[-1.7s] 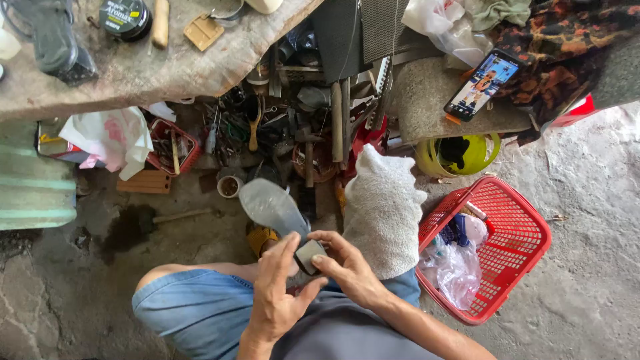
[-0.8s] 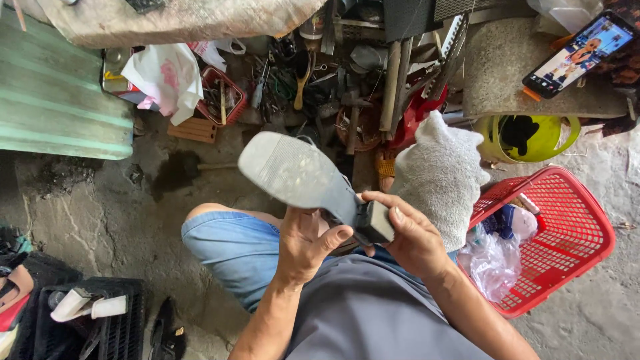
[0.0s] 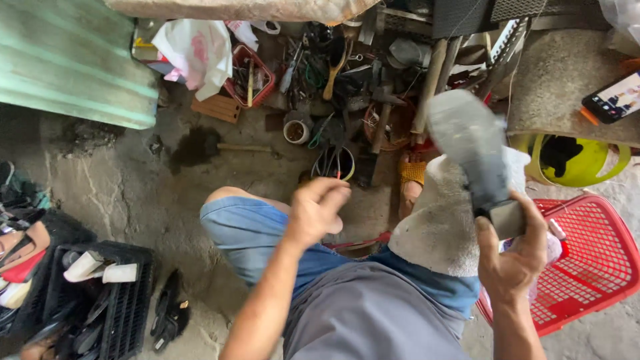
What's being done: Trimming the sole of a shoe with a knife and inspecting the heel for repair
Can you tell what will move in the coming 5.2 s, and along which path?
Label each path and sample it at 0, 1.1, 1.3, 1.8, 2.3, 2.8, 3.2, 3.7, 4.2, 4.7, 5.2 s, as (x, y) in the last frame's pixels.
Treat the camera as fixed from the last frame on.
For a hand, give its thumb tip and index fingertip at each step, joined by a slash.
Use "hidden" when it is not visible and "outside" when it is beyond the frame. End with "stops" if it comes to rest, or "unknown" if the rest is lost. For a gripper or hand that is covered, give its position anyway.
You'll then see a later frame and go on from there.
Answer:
black block-heel sandal: (478, 160) (457, 145) (458, 146) (459, 148) (461, 148) (463, 147) stops
left hand: (345, 191)/(347, 186) (293, 126)/(277, 113) (295, 130)/(277, 117) (290, 136)/(286, 134) (291, 135)/(285, 135) (295, 132)/(287, 136) (295, 134)/(290, 132) (295, 134)/(292, 133) (292, 133)/(286, 130) (289, 127)/(284, 124) (288, 129)/(289, 124)
right hand: (484, 220)/(517, 196) (455, 194)/(493, 177) (455, 194)/(494, 179) (458, 196)/(496, 181) (458, 196)/(497, 181) (461, 195)/(499, 181) (461, 195)/(501, 181) (462, 194)/(501, 181) (461, 198)/(500, 185) (466, 197)/(498, 180) (466, 197)/(497, 180)

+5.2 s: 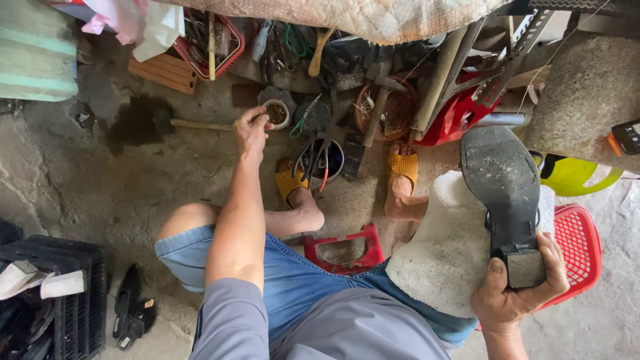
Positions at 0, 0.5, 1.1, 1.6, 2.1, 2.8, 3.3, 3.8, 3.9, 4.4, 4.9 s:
black block-heel sandal: (507, 200) (508, 198) (499, 192) (512, 229) (524, 241) (535, 245) (544, 238) (541, 244) (542, 236) (559, 221) (577, 238)
small nail: hidden hidden hidden hidden (492, 283) (503, 291) (512, 295) (512, 301) (514, 298) (530, 283) (553, 299)
left hand: (266, 115)/(266, 107) (268, 110)/(267, 106) (276, 104)/(271, 98) (410, 241)/(413, 238) (485, 286)/(484, 271) (496, 290)/(492, 284) (509, 299)/(507, 291) (511, 294)/(506, 292) (510, 296)/(506, 294) (525, 282)/(521, 281) (547, 296)/(542, 295)
right hand: (502, 262)/(545, 254) (502, 262)/(546, 251) (490, 251)/(541, 241) (477, 284)/(528, 275) (494, 298)/(506, 288) (510, 301)/(513, 297) (518, 301)/(518, 299) (489, 310)/(563, 302) (476, 305)/(568, 297) (489, 289)/(567, 269) (516, 291)/(562, 271)

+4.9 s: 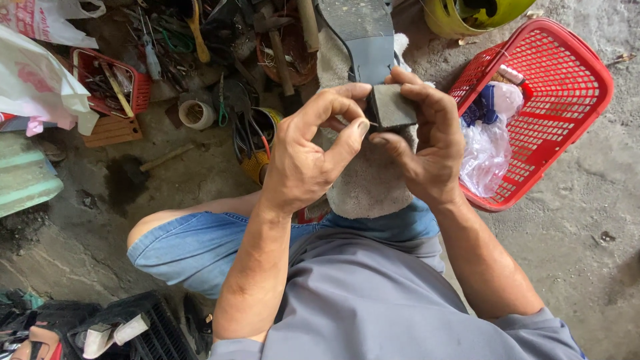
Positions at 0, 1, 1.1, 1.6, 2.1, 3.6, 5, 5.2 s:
black block-heel sandal: (368, 48) (381, 45) (382, 44) (382, 44) (381, 45) (363, 23) (363, 31) (350, 30)
red-handled cobbler's pliers: (252, 127) (252, 127) (252, 127) (252, 127) (252, 127) hidden (250, 120) (245, 113)
left hand: (364, 124)/(361, 126) (367, 118)/(364, 123) (365, 117)/(363, 122) (366, 118)/(364, 123) (364, 121)/(362, 125) (373, 138)/(361, 138) (264, 131)/(249, 134) (258, 125)/(249, 131)
right hand: (370, 139)/(403, 93) (361, 121)/(403, 63) (360, 121)/(404, 63) (360, 122)/(407, 64) (360, 124)/(402, 69) (368, 135)/(369, 129) (366, 139)/(366, 135) (355, 142)/(356, 137)

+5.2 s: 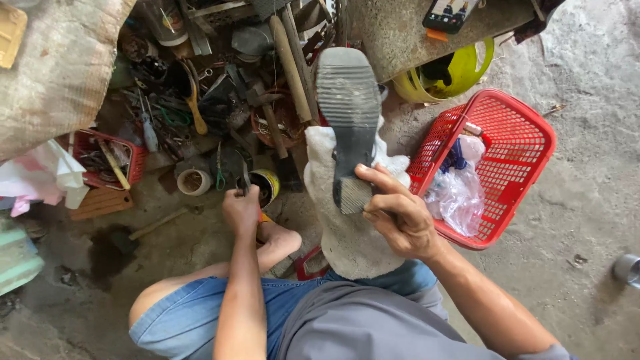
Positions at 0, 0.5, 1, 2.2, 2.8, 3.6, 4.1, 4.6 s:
black block-heel sandal: (351, 125) (334, 140) (341, 129) (340, 136) (340, 133) (358, 137) (395, 161) (388, 216)
red-handled cobbler's pliers: (245, 180) (277, 227) (334, 196) (353, 242) (353, 242) (323, 207) (335, 195) (337, 179)
left hand: (256, 189)/(247, 195) (310, 248)/(313, 234) (353, 216)/(350, 219) (342, 289)/(335, 261) (340, 277)/(346, 251) (346, 223)/(322, 213) (346, 211)/(334, 197) (343, 214)/(337, 191)
right hand: (363, 213)/(364, 210) (347, 219)/(346, 216) (352, 214)/(349, 210) (355, 209)/(355, 211) (351, 208)/(353, 207) (349, 211)/(353, 206) (353, 214)/(358, 211) (387, 210)/(392, 204)

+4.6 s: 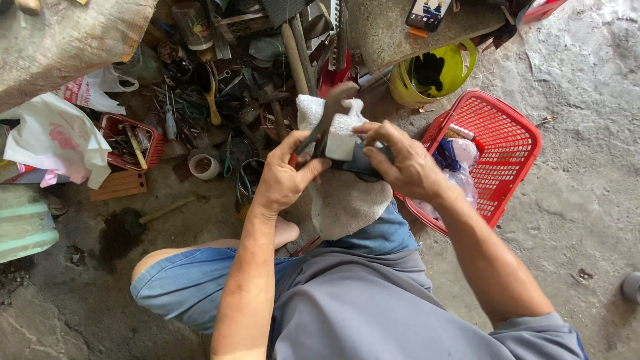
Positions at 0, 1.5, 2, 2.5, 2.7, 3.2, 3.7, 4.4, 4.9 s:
black block-heel sandal: (365, 158) (352, 181) (355, 179) (354, 177) (355, 175) (349, 171) (349, 170) (345, 172) (351, 177)
red-handled cobbler's pliers: (322, 125) (307, 124) (309, 118) (310, 119) (309, 119) (313, 118) (315, 114) (310, 118) (326, 135)
small nail: hidden (362, 164) (366, 151) (367, 154) (365, 149) hidden hidden hidden hidden
left hand: (328, 163)/(323, 139) (340, 152)/(317, 142) (341, 147)/(319, 135) (340, 147)/(320, 135) (342, 148)/(320, 137) (345, 145)/(321, 135) (344, 144)/(322, 133) (333, 144)/(309, 127) (313, 176)/(317, 146)
right hand: (364, 152)/(368, 147) (359, 172)/(367, 159) (377, 150)/(381, 143) (373, 155)/(377, 147) (372, 152)/(377, 144) (349, 130)/(354, 125) (350, 128)/(354, 123) (332, 131)/(336, 125) (339, 131)/(341, 129)

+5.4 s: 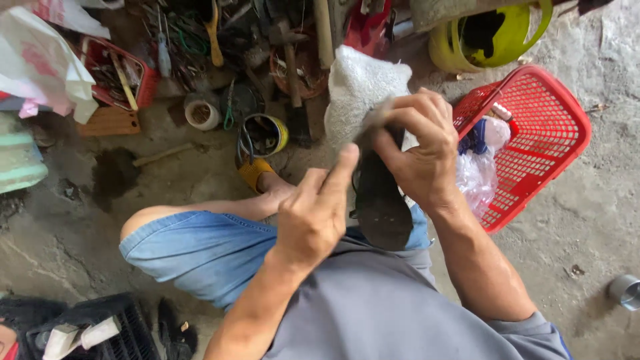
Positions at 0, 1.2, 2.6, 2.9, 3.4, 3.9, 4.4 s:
black block-heel sandal: (380, 185) (389, 188) (386, 190) (391, 191) (387, 190) (386, 192) (374, 189)
red-handled cobbler's pliers: (362, 138) (370, 147) (341, 154) (366, 151) (370, 135) (353, 142) (369, 139)
left hand: (339, 177)/(352, 147) (349, 198)/(357, 166) (321, 203)/(325, 167) (342, 202)/(352, 170) (346, 185)/(358, 154) (332, 195)/(338, 163) (347, 191)/(358, 161)
right hand: (374, 122)/(379, 121) (384, 123)/(389, 119) (387, 126)/(388, 113) (382, 131)/(385, 121) (375, 127)/(378, 123) (368, 142)/(379, 114) (361, 152)/(389, 113)

